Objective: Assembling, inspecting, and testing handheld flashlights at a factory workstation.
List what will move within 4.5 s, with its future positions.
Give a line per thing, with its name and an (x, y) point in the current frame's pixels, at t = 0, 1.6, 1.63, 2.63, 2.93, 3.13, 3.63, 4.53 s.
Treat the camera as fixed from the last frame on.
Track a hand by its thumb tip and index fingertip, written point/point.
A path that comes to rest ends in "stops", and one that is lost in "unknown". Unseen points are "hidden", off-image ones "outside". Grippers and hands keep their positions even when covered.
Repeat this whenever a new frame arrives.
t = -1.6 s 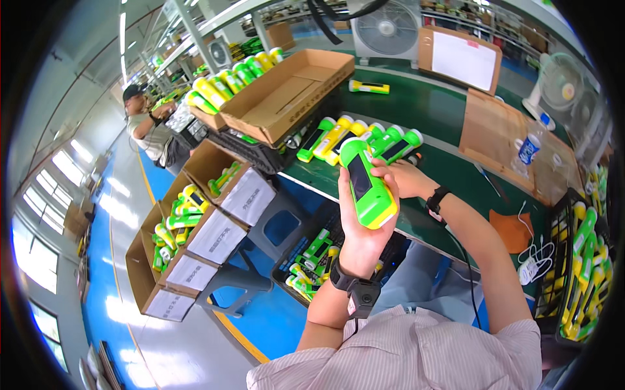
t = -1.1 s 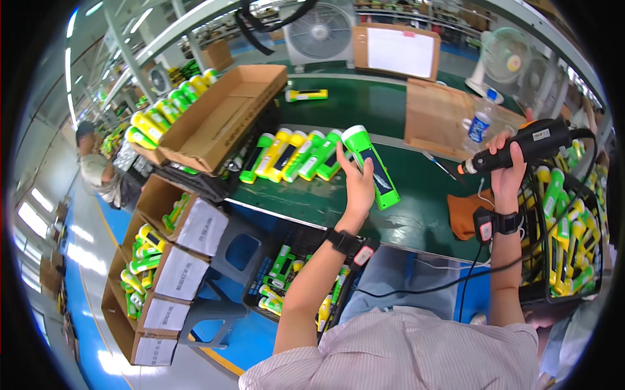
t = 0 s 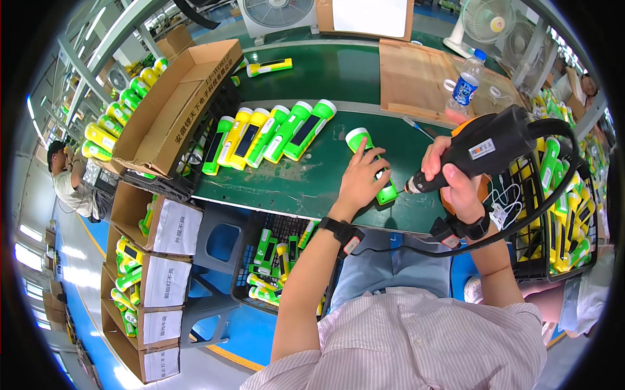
black electric screwdriver: (474, 151) (428, 134) (428, 134) (385, 151) (393, 150) (390, 150) (364, 153) (367, 155)
right hand: (442, 167)/(443, 110) (435, 144)/(434, 108) (434, 144)/(433, 107) (414, 150)/(411, 94) (420, 147)/(418, 93) (411, 152)/(413, 98) (387, 160)/(388, 103) (398, 161)/(396, 120)

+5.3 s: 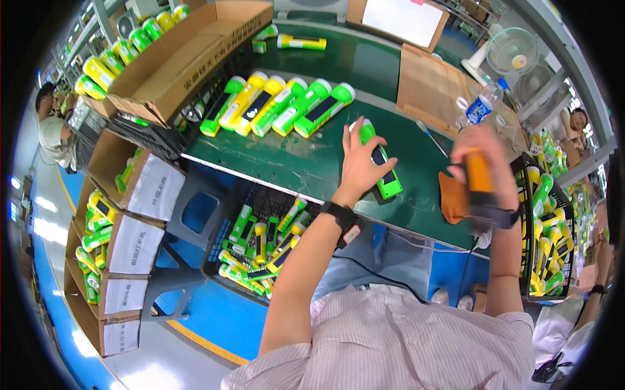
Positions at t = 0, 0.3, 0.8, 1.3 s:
green flashlight with yellow underside: (377, 159) (329, 157) (336, 150) (438, 174)
black electric screwdriver: (478, 183) (419, 182) (376, 162) (376, 162)
left hand: (391, 162)/(383, 144) (331, 134)/(324, 126) (332, 108)/(364, 119) (435, 146)/(430, 120)
right hand: (455, 169)/(455, 135) (419, 175)/(385, 158) (393, 153)/(375, 124) (428, 223)/(439, 174)

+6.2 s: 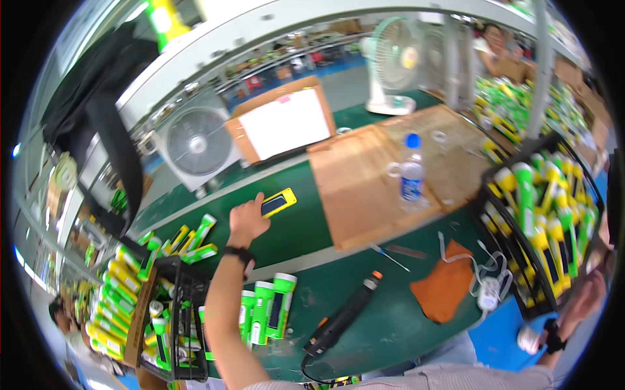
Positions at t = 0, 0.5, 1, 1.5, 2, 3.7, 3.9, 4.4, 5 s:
yellow and green solar flashlight: (272, 205) (411, 317) (391, 310) (407, 307) (392, 306) (392, 298) (406, 291) (408, 300) (408, 300)
shallow cardboard tray: hidden hidden hidden hidden hidden (118, 384) outside (262, 328) (370, 140)
left hand: (263, 221)/(261, 203) (398, 312)/(400, 291) (391, 299)/(390, 293) (167, 255)/(165, 255) (116, 243)/(112, 239) unknown
right hand: (584, 293)/(587, 285) (413, 335)/(405, 309) (397, 330)/(393, 310) (412, 329)/(408, 308) (390, 336)/(395, 308) (392, 318)/(399, 285) (404, 311)/(412, 278) (415, 204)/(443, 172) (403, 189)/(414, 171)

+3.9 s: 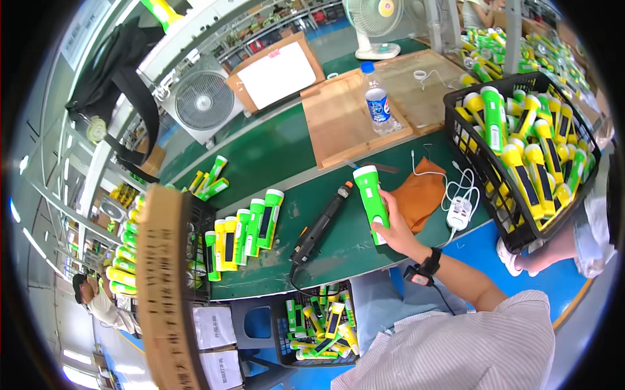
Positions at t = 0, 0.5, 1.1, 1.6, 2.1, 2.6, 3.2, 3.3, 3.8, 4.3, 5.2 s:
yellow and green solar flashlight: (372, 205) (375, 214) (375, 214) (375, 214) (375, 214) (375, 214) (370, 200) (366, 201) (352, 228) (358, 228) (358, 229)
shallow cardboard tray: (166, 288) (212, 195) (329, 72) (341, 74) (345, 81) (332, 83) (338, 97) stops
left hand: outside (238, 299)/(220, 303) (313, 120)/(301, 119) (310, 130)/(310, 120) (322, 125)/(322, 112) (335, 134)/(334, 129) (376, 207)/(362, 199) (372, 209)/(364, 201) (343, 213)/(348, 210) (351, 209)/(355, 211) (352, 209)/(355, 210)
right hand: (374, 226)/(380, 194) (372, 124)/(399, 96) (373, 119)/(383, 103) (370, 116)/(379, 100) (376, 113)/(385, 98) (378, 121)/(393, 92) (372, 241)/(377, 200) (368, 242)/(372, 203) (372, 266)/(355, 242) (366, 266)/(367, 241) (392, 285)/(388, 283)

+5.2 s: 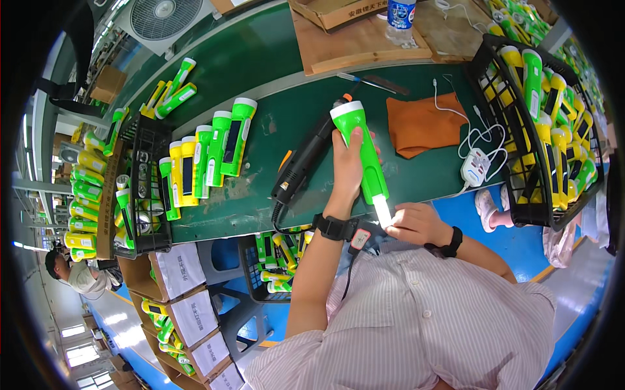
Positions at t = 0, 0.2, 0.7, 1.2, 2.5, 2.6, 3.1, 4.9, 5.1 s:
yellow and green solar flashlight: (362, 154) (363, 155) (362, 154) (369, 151) (358, 152) (354, 151) (372, 137) (323, 78) (396, 143)
white charging cable: (455, 112) (455, 112) (479, 124) (449, 138) (450, 119) stops
left hand: (357, 127)/(358, 127) (362, 132)/(360, 131) (365, 132)/(360, 131) (385, 147)/(353, 113) (346, 133)/(363, 121) (338, 131)/(362, 117) (351, 133)/(362, 113) (320, 112)/(326, 91) (388, 190)/(405, 181)
right hand: (394, 229)/(391, 227) (383, 195)/(387, 189) (437, 85)/(437, 80) (392, 137)/(391, 129) (437, 105)/(434, 85) (431, 120)/(428, 101) (387, 191)/(410, 165) (484, 176)/(459, 146) (428, 164)/(408, 137)

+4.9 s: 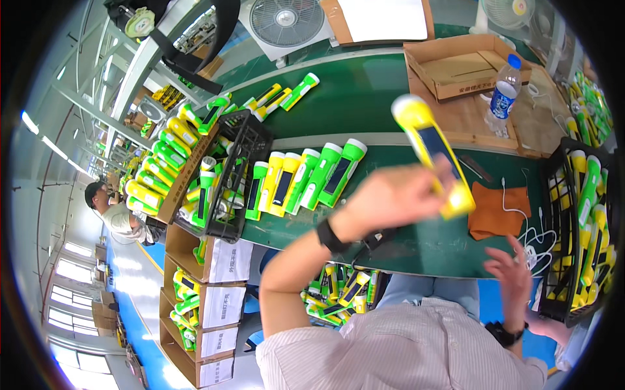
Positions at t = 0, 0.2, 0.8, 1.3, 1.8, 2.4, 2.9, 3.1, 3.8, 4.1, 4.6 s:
yellow and green solar flashlight: (435, 156) (471, 230) (479, 220) (482, 219) (477, 221) (476, 221) (474, 221) (470, 223) (476, 228) (478, 226) (467, 212)
yellow flashlight with white rim: (270, 181) (270, 181) (270, 181) (270, 181) (270, 182) (294, 179) (294, 130) (378, 63) (421, 75) (433, 69) (433, 69)
green flashlight with white rim: (302, 181) (302, 181) (302, 181) (302, 181) (302, 181) (302, 181) (320, 143) (400, 64) (445, 70) (452, 50) (405, 115)
left hand: (428, 187)/(439, 173) (455, 265)/(471, 262) (283, 182)/(273, 173) (293, 185)/(281, 180) (289, 187)/(279, 179) (307, 201)/(302, 174) (325, 162)/(307, 134) (407, 76)/(381, 55) (454, 85)/(436, 74) (459, 82)/(439, 55) (426, 151)/(382, 119)
right hand: (527, 273)/(517, 243) (491, 253)/(482, 224) (471, 248)/(487, 225) stops

